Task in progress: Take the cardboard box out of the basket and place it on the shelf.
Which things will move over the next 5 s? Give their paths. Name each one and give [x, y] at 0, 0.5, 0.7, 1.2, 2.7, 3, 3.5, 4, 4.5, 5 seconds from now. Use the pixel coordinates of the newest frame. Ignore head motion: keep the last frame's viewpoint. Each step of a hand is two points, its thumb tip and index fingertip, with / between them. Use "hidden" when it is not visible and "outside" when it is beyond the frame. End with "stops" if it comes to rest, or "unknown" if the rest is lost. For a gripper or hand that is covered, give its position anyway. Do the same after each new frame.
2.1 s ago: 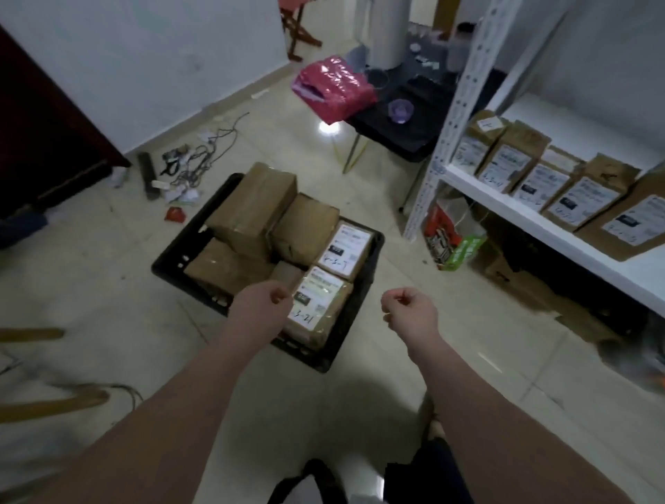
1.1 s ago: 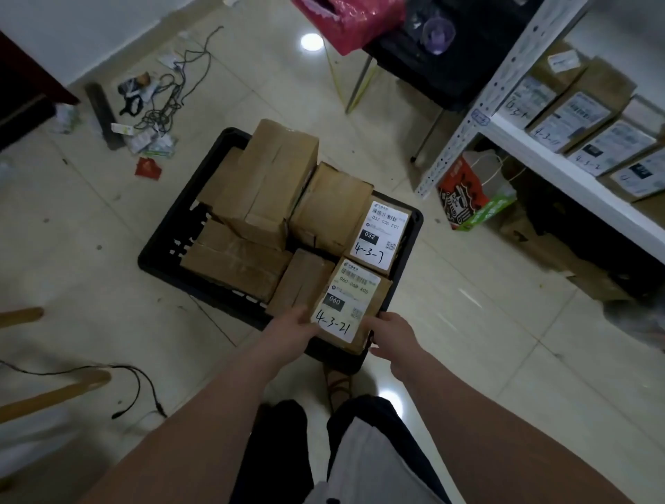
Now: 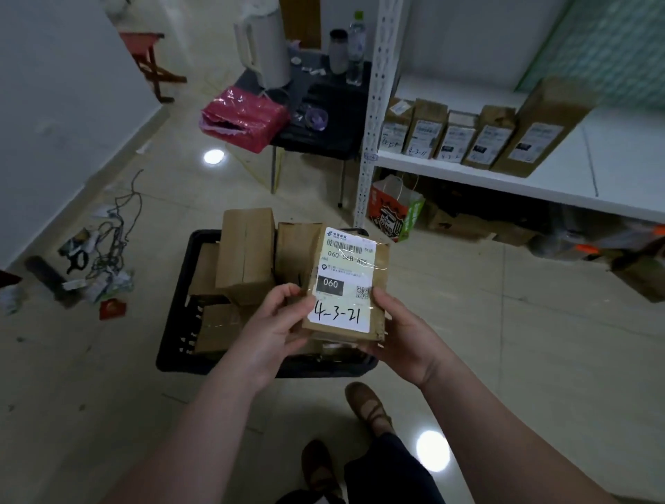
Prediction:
small cardboard box marked 4-3-21: [346, 286] [389, 282] [429, 266] [590, 228] [606, 160] [582, 157] [566, 160] stops
left hand: [316, 303]/[310, 291] [361, 301]/[351, 281] [408, 282]/[390, 259] [589, 238]/[532, 223] [586, 179]/[583, 160] [563, 184]/[560, 159] [544, 193]/[540, 169] [523, 196]/[518, 177] [524, 196]/[519, 176] [529, 187]/[521, 174]
right hand: [370, 292]/[355, 296] [422, 289]/[396, 291] [465, 283]/[437, 289] [625, 248]/[596, 241] [591, 186]/[605, 170] [578, 181]/[588, 165] [557, 185]/[567, 175] [547, 179]/[564, 174] [547, 177]/[563, 174] [558, 179]/[573, 183]

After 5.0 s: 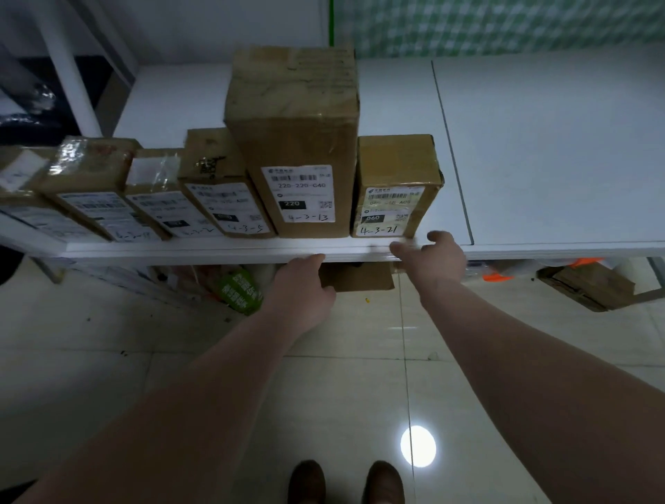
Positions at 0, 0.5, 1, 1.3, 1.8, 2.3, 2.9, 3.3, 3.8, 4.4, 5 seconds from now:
left hand: [332, 282]/[321, 248] [75, 446]/[94, 432] unknown
right hand: [393, 240]/[427, 232] [136, 387]/[174, 391] unknown

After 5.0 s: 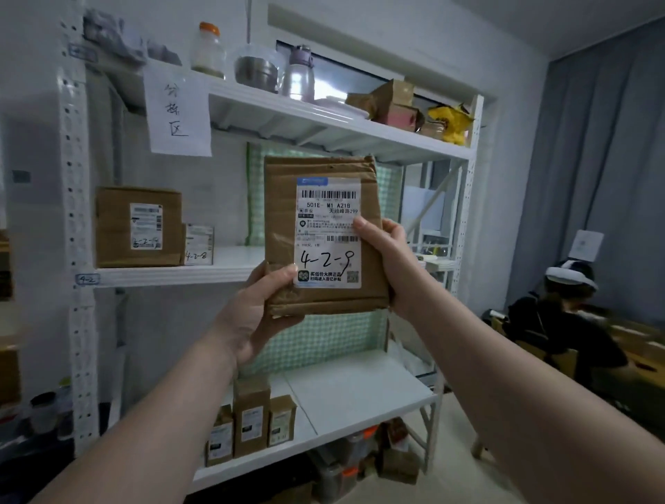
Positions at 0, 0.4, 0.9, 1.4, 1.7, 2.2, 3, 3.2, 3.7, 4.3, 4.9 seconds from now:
cardboard box with blue-topped label marked 4-2-9: [325, 235] [459, 193] [362, 201] [280, 224] [250, 233] [247, 236] [238, 233] [238, 234] [238, 234] [243, 236] hidden
left hand: [297, 272]/[301, 266] [436, 222]/[434, 213] [346, 219]/[347, 211] [263, 238]/[254, 227] [232, 249]/[224, 238] [225, 259]/[227, 256] [208, 268]/[207, 261] [209, 268]/[208, 261] [211, 273]/[208, 263] [190, 308]/[192, 304] outside
right hand: [348, 225]/[367, 226] [491, 184]/[496, 188] [371, 215]/[390, 196] [287, 235]/[300, 219] [260, 243]/[268, 225] [246, 253]/[265, 227] [230, 257]/[250, 228] [230, 258]/[250, 228] [232, 261]/[246, 231] [222, 296]/[219, 295] outside

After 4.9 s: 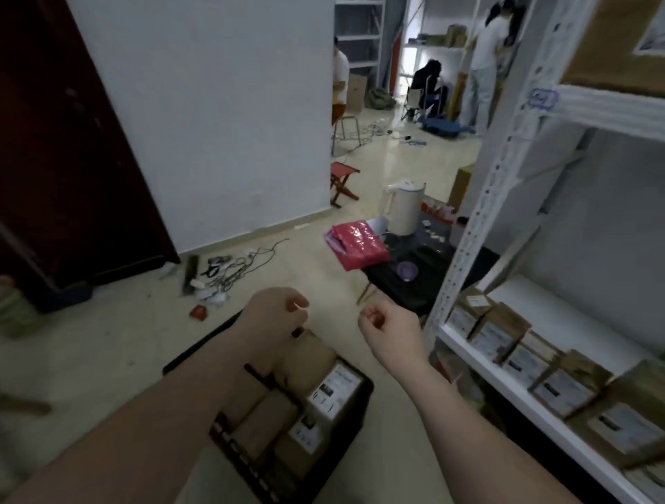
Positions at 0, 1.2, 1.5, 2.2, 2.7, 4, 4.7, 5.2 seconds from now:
cardboard box with orange-logo label 507-PB02: [304, 363] [302, 351] [302, 354] [298, 278] [282, 255] [404, 247] hidden hidden
left hand: [304, 310]/[308, 302] [277, 359]/[279, 347] [280, 367]/[285, 355] [282, 323]/[284, 255] [269, 251]/[290, 245] [370, 256]/[397, 245] unknown
right hand: [363, 317]/[361, 322] [292, 380]/[317, 333] [288, 385]/[312, 332] [299, 271]/[335, 269] [320, 231]/[336, 264] [432, 269]/[584, 261] unknown

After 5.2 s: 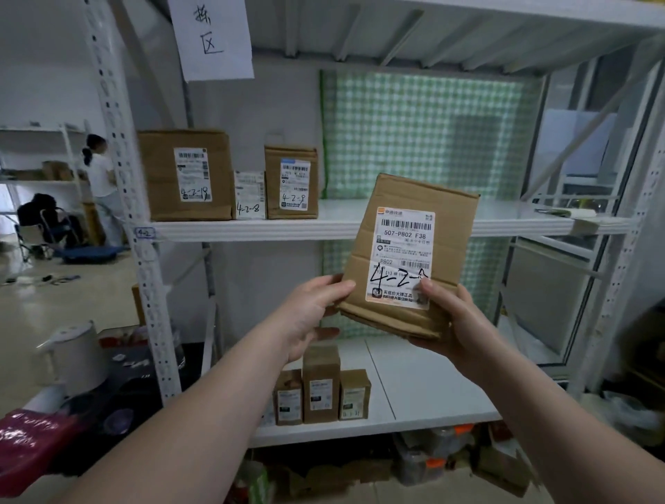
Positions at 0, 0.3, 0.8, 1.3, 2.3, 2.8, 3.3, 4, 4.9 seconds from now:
cardboard box with orange-logo label 507-PB02: [410, 257] [367, 207] [361, 175] [357, 176] [351, 177] [345, 176] [348, 176] [334, 187] hidden
left hand: [354, 285]/[356, 281] [334, 244]/[336, 239] [308, 224]/[305, 209] [318, 228]/[315, 211] [322, 233]/[318, 216] [323, 233]/[319, 215] [320, 237]/[317, 218] [216, 331]/[219, 326] outside
right hand: [417, 288]/[424, 275] [376, 234]/[394, 226] [364, 193]/[391, 188] [364, 196]/[371, 185] [341, 207]/[375, 177] [333, 207]/[368, 174] [340, 206]/[364, 179] [254, 300]/[253, 301] outside

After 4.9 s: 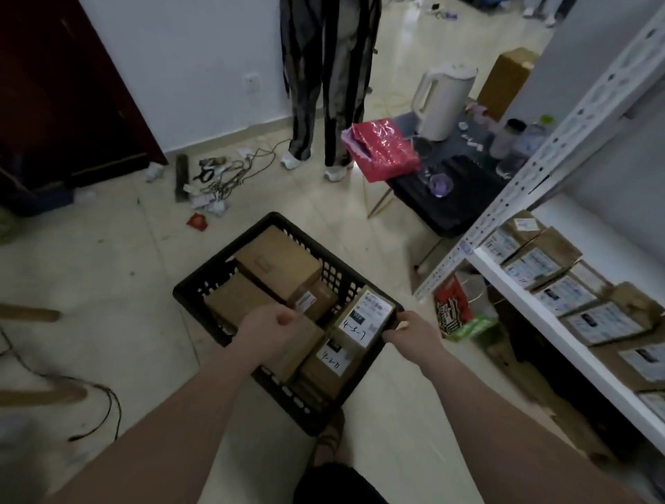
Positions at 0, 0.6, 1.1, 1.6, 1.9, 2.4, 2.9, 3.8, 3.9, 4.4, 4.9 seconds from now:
small cardboard box marked 4-3-7: [364, 319] [360, 312] [364, 312] [356, 248] [375, 220] [450, 304] outside outside outside outside outside
left hand: [298, 321]/[297, 315] [302, 289]/[304, 286] [292, 300]/[294, 299] [343, 247]/[340, 243] [361, 217]/[373, 222] [432, 282]/[446, 306] outside outside outside outside outside
right hand: [382, 333]/[392, 322] [355, 313]/[389, 302] [336, 323]/[385, 315] [326, 265]/[400, 259] [377, 230]/[414, 236] [484, 328]/[473, 314] outside outside outside outside outside

